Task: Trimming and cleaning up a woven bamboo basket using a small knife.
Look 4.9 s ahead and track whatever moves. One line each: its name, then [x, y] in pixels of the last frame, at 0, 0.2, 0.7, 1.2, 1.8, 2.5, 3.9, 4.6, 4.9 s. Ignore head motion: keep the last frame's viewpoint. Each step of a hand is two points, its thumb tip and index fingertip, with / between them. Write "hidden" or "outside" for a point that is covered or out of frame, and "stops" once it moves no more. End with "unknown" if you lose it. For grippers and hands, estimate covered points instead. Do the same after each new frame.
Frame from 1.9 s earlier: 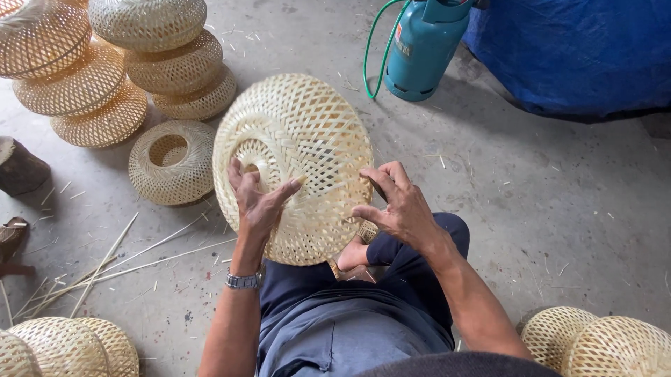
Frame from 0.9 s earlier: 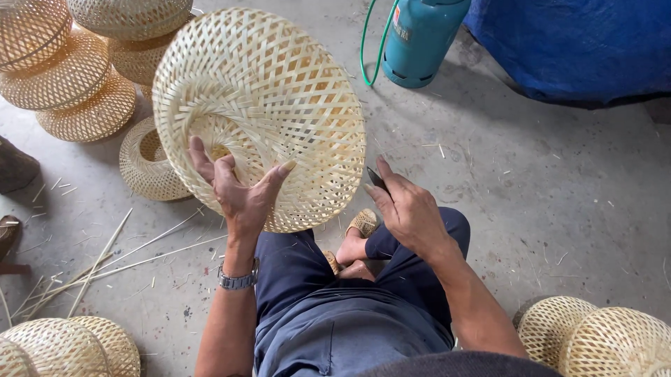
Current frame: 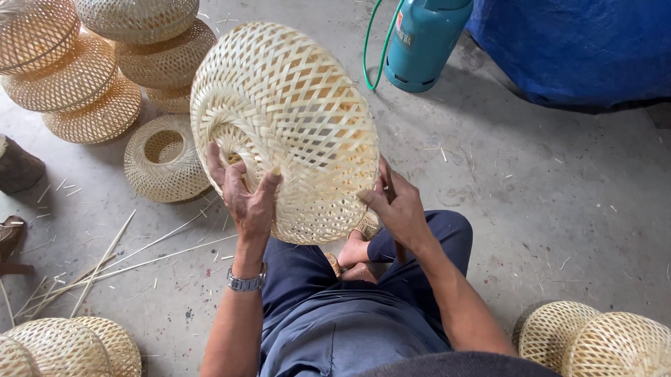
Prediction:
round woven bamboo basket: [285, 133] [292, 149] [288, 149] [288, 151] [255, 130] [255, 148] [290, 170] [299, 175] [292, 149]
small knife with wooden handle: [396, 222] [391, 201] [403, 187] [414, 195] [392, 219] [397, 224] [392, 187] [387, 191] [395, 213]
left hand: [278, 172]/[256, 165] [278, 166]/[264, 161] [290, 172]/[259, 165] [292, 174]/[263, 166] [297, 178]/[245, 175] [293, 183]/[247, 185] [289, 196]/[266, 191] [294, 198]/[275, 193] [294, 190]/[268, 181]
right hand: [362, 190]/[373, 152] [363, 199]/[374, 163] [373, 184]/[363, 161] [370, 195]/[358, 171] [360, 183]/[371, 141] [389, 158]/[390, 137] [362, 189]/[370, 157] [358, 201]/[359, 174] [376, 178]/[377, 150]

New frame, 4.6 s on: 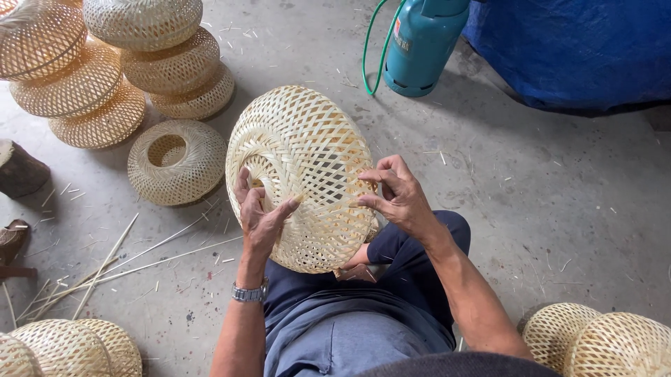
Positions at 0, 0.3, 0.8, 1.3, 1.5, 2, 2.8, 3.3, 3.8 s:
round woven bamboo basket: [301, 179] [294, 153] [292, 154] [275, 151] [273, 146] [277, 153] [280, 153] stops
small knife with wooden handle: [388, 195] [396, 216] [392, 225] [413, 215] [411, 211] [421, 214] [417, 216] [415, 211] hidden
left hand: [296, 201]/[277, 197] [296, 194]/[270, 184] [295, 187]/[267, 178] [310, 175]/[272, 176] [316, 175]/[272, 171] [319, 179]/[273, 166] [318, 182]/[277, 175] [323, 182]/[282, 171] [323, 186]/[280, 168]
right hand: [359, 204]/[360, 178] [377, 181]/[378, 154] [370, 190]/[373, 166] [359, 198]/[364, 160] [353, 195]/[357, 149] [351, 199]/[339, 170] [363, 198]/[364, 161] [355, 208]/[347, 160] [368, 184]/[356, 156]

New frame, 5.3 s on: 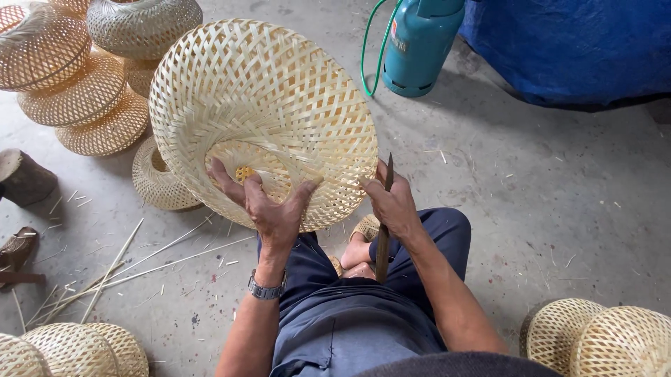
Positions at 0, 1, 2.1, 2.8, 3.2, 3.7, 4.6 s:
round woven bamboo basket: [263, 125] [297, 171] [306, 186] [292, 149] [285, 144] [279, 148] [251, 129]
small knife with wooden handle: [385, 218] [399, 188] hidden [387, 219] [385, 218] [399, 230] [367, 193]
left hand: [316, 184]/[264, 175] [304, 195]/[277, 182] [291, 203]/[281, 195] [280, 176]/[270, 166] [279, 175]/[265, 167] [283, 168]/[257, 166] [300, 170]/[246, 165]
right hand: [363, 180]/[357, 161] [360, 204]/[353, 174] [357, 215]/[357, 179] [352, 189]/[360, 155] [356, 184]/[359, 158] [387, 172]/[376, 160] [345, 185]/[357, 145]

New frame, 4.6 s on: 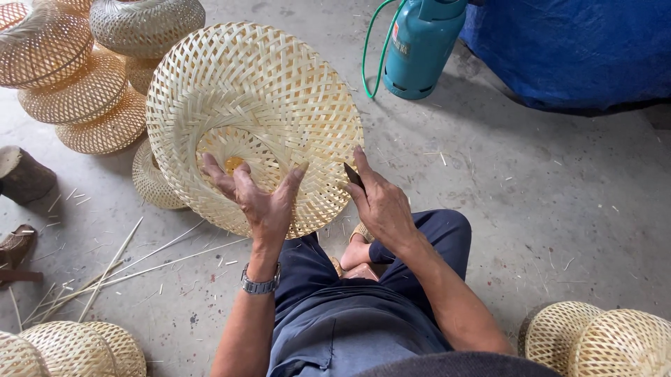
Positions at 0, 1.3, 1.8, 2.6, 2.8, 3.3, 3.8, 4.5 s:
round woven bamboo basket: [255, 130] [288, 136] [291, 137] [295, 143] [302, 144] [301, 141] [312, 167] [286, 139]
small knife with wooden handle: [369, 195] [392, 198] [383, 196] [434, 178] [444, 174] [385, 189] [435, 208] [384, 197]
left hand: [302, 171]/[249, 165] [291, 163]/[264, 162] [295, 164]/[268, 167] [288, 163]/[273, 163] [280, 164]/[282, 159] [284, 167]/[278, 161] [290, 164]/[297, 167] [296, 161]/[264, 167]
right hand: [347, 186]/[360, 147] [373, 192]/[390, 150] [362, 188]/[368, 150] [442, 161]/[449, 140] [441, 174]/[454, 149] [368, 189]/[381, 142] [378, 206]/[359, 177] [362, 193]/[373, 150]

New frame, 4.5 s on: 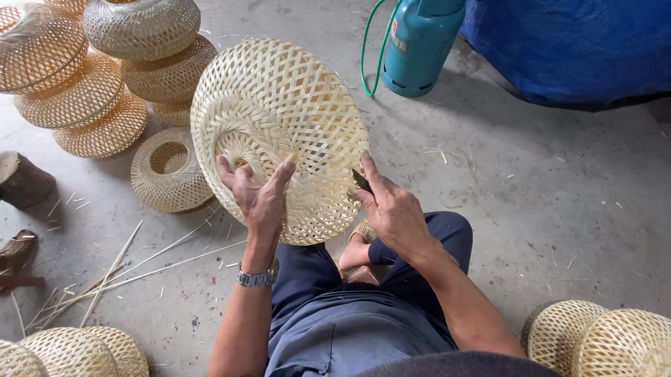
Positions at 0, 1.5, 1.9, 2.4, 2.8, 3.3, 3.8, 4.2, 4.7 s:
round woven bamboo basket: [280, 141] [281, 147] [284, 147] [288, 152] [297, 164] [289, 143] [283, 140] [278, 134] [272, 134]
small knife with wooden handle: [380, 199] [430, 206] [434, 206] [438, 206] [432, 211] [422, 207] [397, 189] [399, 214] [394, 218]
left hand: [290, 164]/[259, 170] [287, 165]/[257, 167] [288, 166]/[261, 165] [289, 165]/[265, 164] [290, 165]/[275, 167] [300, 163]/[265, 167] [299, 162]/[260, 166] [304, 162]/[260, 165] [301, 164]/[257, 170]
right hand: [358, 195]/[367, 151] [371, 187]/[380, 141] [373, 189]/[377, 141] [374, 192]/[360, 160] [374, 201]/[355, 172] [380, 175]/[377, 152] [380, 182]/[391, 142] [371, 178]/[379, 140] [368, 176]/[377, 142]

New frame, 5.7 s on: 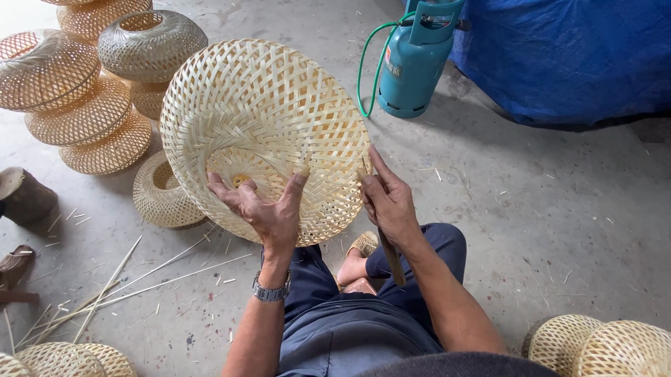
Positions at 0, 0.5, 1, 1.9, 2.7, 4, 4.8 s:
round woven bamboo basket: [265, 142] [253, 146] [272, 156] [270, 154] [270, 157] [295, 169] [300, 119]
small knife with wooden handle: [384, 228] [407, 232] [411, 216] [358, 203] hidden [395, 204] [400, 219]
left hand: [302, 175]/[258, 181] [292, 173]/[237, 174] [287, 168]/[253, 178] [292, 170]/[254, 179] [298, 175]/[264, 189] [305, 173]/[275, 182] [319, 164]/[275, 160]
right hand: [366, 180]/[370, 149] [406, 159]/[412, 140] [358, 200]/[365, 153] [345, 204]/[344, 173] [338, 194]/[338, 169] [347, 205]/[351, 187] [379, 175]/[379, 161]

